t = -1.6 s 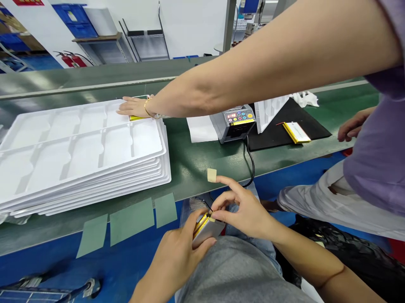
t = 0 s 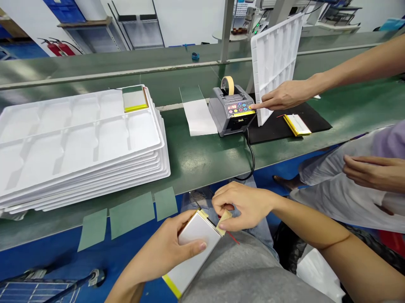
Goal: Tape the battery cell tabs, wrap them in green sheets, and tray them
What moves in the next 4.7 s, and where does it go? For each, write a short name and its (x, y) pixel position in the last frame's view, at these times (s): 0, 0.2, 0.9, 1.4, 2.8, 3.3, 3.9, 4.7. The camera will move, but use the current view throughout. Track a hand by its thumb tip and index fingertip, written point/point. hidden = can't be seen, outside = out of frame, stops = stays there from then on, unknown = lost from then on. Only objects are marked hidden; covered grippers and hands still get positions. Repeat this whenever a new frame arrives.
silver battery cell with yellow edge: (192, 253) (192, 252) (194, 225) (195, 228) (203, 238) (172, 234) stops
small piece of beige tape: (224, 220) (223, 219) (210, 204) (209, 216) (206, 209) hidden hidden hidden
small green insulation sheet: (166, 204) (166, 204) (166, 204) (166, 204) (166, 204) (166, 204) (164, 205) (180, 216)
left hand: (208, 244)/(208, 230) (207, 242)/(208, 229) (198, 227)/(193, 211) (200, 232)/(195, 217) (204, 221)/(198, 214) (176, 218)/(172, 216) (174, 218)/(170, 218) (179, 232)/(175, 214)
right hand: (220, 230)/(229, 216) (220, 229)/(228, 216) (212, 211)/(211, 203) (210, 216)/(214, 217) (206, 218)/(206, 212) (177, 205)/(175, 209) (172, 206)/(174, 208) (188, 210)/(187, 194)

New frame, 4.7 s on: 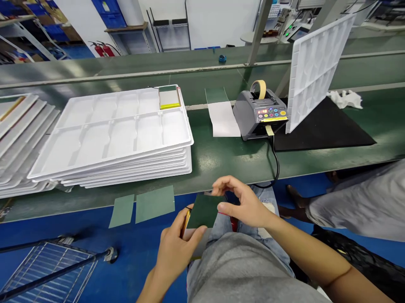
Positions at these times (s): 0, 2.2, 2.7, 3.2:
silver battery cell with yellow edge: (196, 229) (59, 107) (79, 113) (64, 114)
small green insulation sheet: (206, 211) (77, 105) (85, 101) hidden
left hand: (201, 227)/(197, 209) (66, 93)/(58, 91) (79, 99)/(67, 100) (81, 90)/(65, 85)
right hand: (217, 207)/(214, 191) (172, 156)/(161, 150) stops

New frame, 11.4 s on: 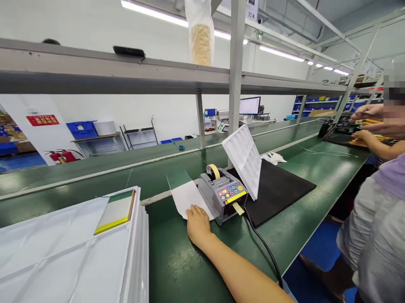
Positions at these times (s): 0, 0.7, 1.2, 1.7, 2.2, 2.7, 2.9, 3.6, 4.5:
white backing strip with green sheets: (188, 196) (211, 267) outside outside outside outside outside outside outside

